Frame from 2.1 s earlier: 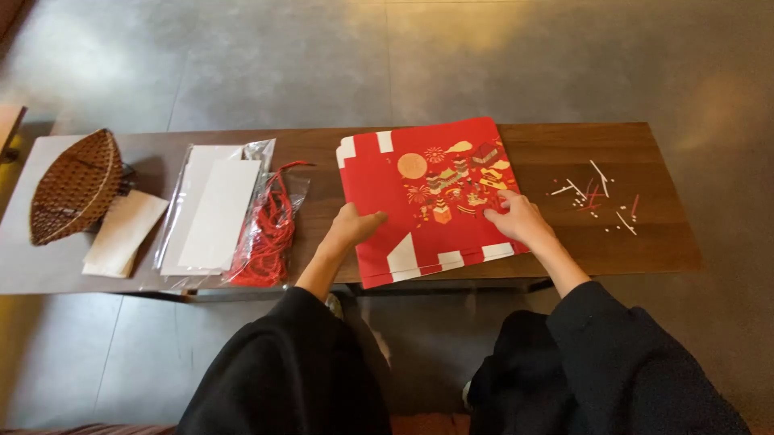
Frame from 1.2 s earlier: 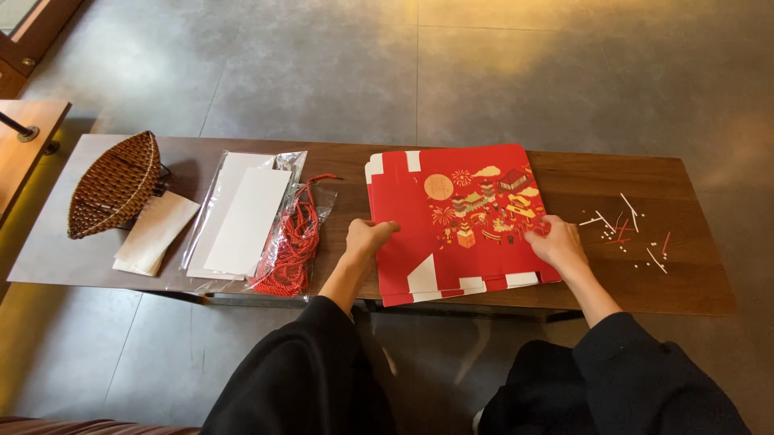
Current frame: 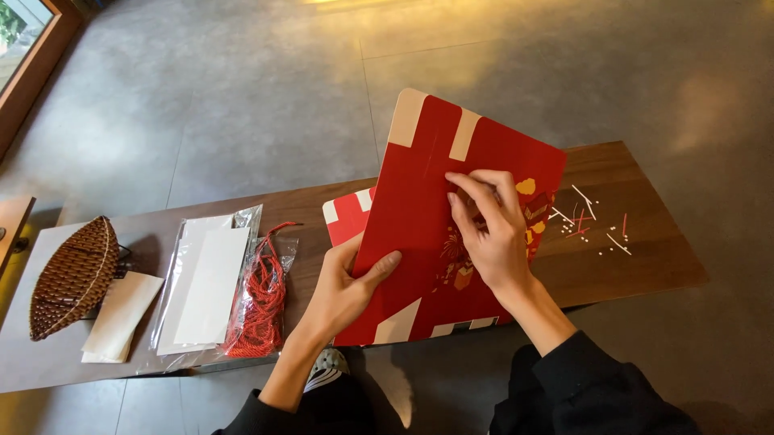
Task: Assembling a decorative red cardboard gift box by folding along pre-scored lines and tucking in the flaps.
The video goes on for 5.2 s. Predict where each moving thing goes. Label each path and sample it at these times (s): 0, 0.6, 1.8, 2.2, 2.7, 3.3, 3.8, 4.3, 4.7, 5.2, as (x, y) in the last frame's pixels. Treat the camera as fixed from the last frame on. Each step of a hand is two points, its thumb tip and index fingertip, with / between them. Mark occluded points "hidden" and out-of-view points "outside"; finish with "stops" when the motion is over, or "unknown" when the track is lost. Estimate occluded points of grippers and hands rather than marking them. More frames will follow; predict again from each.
red decorated cardboard gift box: (447, 224) (445, 223) (450, 224) (449, 224) (446, 224) (424, 215) (409, 211) (413, 214) (409, 209) (382, 222)
left hand: (415, 249)/(410, 257) (414, 250)/(410, 256) (412, 251)/(415, 250) (410, 249)/(411, 253) (411, 249)/(409, 254) (365, 241)/(369, 227) (346, 223)/(335, 222) (363, 231)/(341, 220) (350, 227)/(333, 215) (343, 221)/(331, 195)
right hand: (454, 193)/(448, 173) (454, 188)/(452, 179) (456, 186)/(455, 180) (461, 185)/(459, 185) (456, 188)/(454, 190) (613, 187)/(624, 177) (527, 180)/(518, 173) (527, 182)/(522, 176) (504, 183)/(514, 165) (402, 275)/(404, 221)

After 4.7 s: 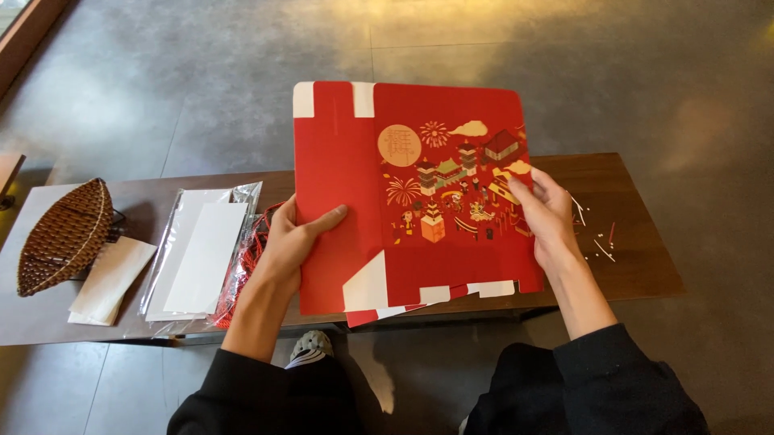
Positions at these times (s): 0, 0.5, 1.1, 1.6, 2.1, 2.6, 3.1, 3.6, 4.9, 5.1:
red decorated cardboard gift box: (414, 196) (385, 207) (375, 201) (378, 199) (375, 190) (385, 190) (417, 162) (403, 162) (428, 156) (437, 157)
left hand: (358, 206)/(341, 194) (349, 202)/(339, 176) (340, 190)/(333, 167) (346, 187)/(339, 165) (350, 175)/(347, 168) (348, 185)/(350, 173) (463, 278)/(420, 172) (430, 243)/(410, 166) (370, 238)/(383, 175) (380, 254)/(414, 186)
right hand: (506, 180)/(517, 164) (401, 259)/(406, 208) (388, 301)/(391, 220) (383, 292)/(387, 217) (376, 284)/(377, 211) (376, 258)/(383, 203) (419, 233)/(418, 203) (404, 227)/(410, 181) (461, 221)/(477, 147) (453, 211)/(478, 139)

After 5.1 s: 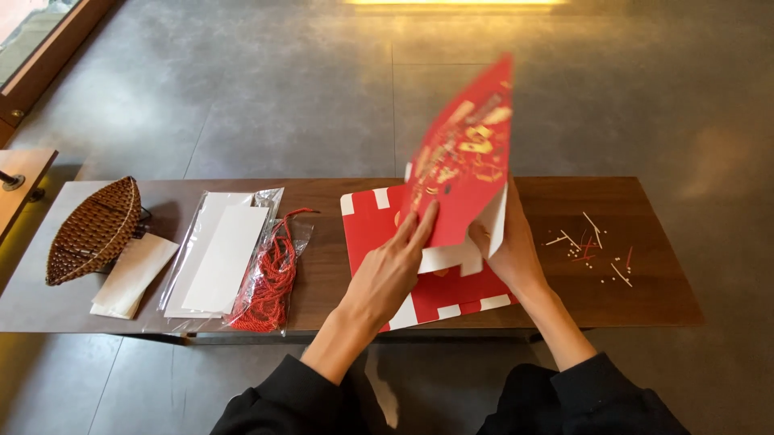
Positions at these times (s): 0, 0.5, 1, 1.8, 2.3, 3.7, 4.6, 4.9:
red decorated cardboard gift box: (460, 172) (459, 186) (436, 216) (441, 244) (448, 252) (449, 250) (454, 251) (442, 260)
left hand: (398, 263)/(436, 198) (381, 261)/(446, 206) (434, 244)/(428, 210) (467, 294)/(475, 253) (427, 240)/(419, 213) (421, 230)/(403, 196) (406, 210)/(404, 190) (389, 227)/(374, 207)
right hand: (473, 225)/(500, 157) (522, 263)/(491, 179) (501, 282)/(462, 213) (489, 318)/(485, 234) (478, 273)/(485, 247) (481, 245)/(488, 224) (498, 247)/(525, 233) (509, 250)/(540, 245)

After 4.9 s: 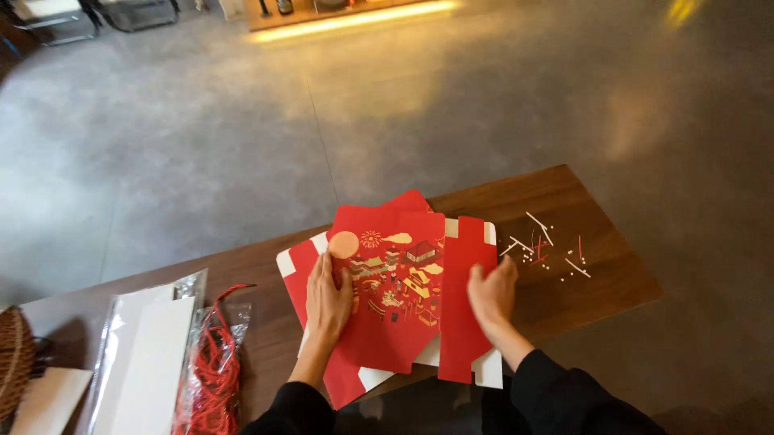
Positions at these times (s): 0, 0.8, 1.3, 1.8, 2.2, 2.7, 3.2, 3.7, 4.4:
red decorated cardboard gift box: (409, 294) (400, 300) (394, 244) (392, 256) (385, 255) (352, 252) (328, 237) (324, 248) (325, 244)
left hand: (345, 272)/(327, 251) (346, 277)/(334, 285) (274, 245)/(281, 235) (270, 258)/(231, 230) (246, 260)/(230, 235) (439, 298)/(422, 285) (387, 277)/(381, 275) (375, 279)/(356, 297) (381, 267)/(370, 287)
right hand: (475, 269)/(505, 256) (456, 236)/(454, 240) (460, 259)/(474, 197) (536, 205)/(468, 178) (482, 209)/(467, 211) (434, 258)/(442, 258) (402, 268)/(401, 261) (399, 280)/(399, 273) (398, 277)/(399, 267)

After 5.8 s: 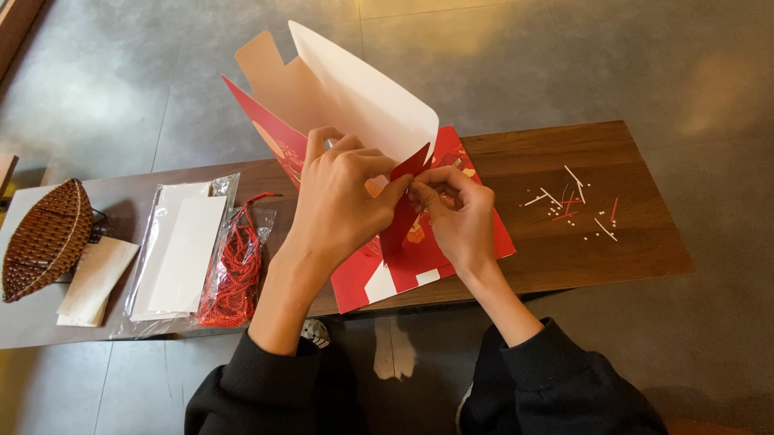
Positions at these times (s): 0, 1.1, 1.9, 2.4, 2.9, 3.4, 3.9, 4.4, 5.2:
red decorated cardboard gift box: (341, 147) (332, 139) (399, 189) (446, 240) (401, 245) (383, 273) (372, 286) (368, 291) (364, 299)
left hand: (403, 181)/(397, 187) (389, 172)/(375, 188) (389, 313)/(404, 299) (399, 353)/(415, 359) (410, 400)/(429, 308) (394, 165)/(403, 140) (379, 169)/(379, 163) (376, 174)/(377, 167) (377, 177)/(379, 177)
right hand: (416, 183)/(414, 182) (441, 184)/(441, 181) (528, 128)/(515, 132) (485, 144)/(468, 140) (488, 132)/(468, 161) (468, 154)/(459, 184) (455, 170)/(440, 194) (448, 177)/(427, 197) (446, 180)/(438, 198)

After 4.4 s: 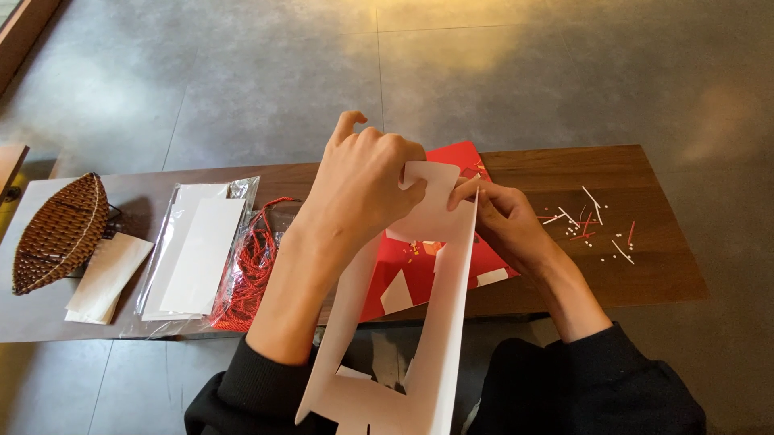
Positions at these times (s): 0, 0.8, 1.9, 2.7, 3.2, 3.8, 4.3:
red decorated cardboard gift box: (393, 302) (390, 310) (406, 317) (408, 318) (405, 317) (383, 282) (383, 280)
thin red cardboard strip: hidden hidden hidden hidden hidden (583, 164) (550, 207)
left hand: (408, 185)/(409, 177) (411, 188)/(412, 188) (440, 199)/(422, 208) (448, 205)/(431, 210) (448, 207)/(441, 207) (385, 153)/(369, 175) (348, 161)/(312, 180)
right hand: (480, 192)/(455, 210) (479, 195)/(466, 212) (459, 213)/(466, 192) (460, 216)/(457, 195) (468, 218)/(458, 208) (592, 172)/(605, 163) (574, 167)/(574, 161)

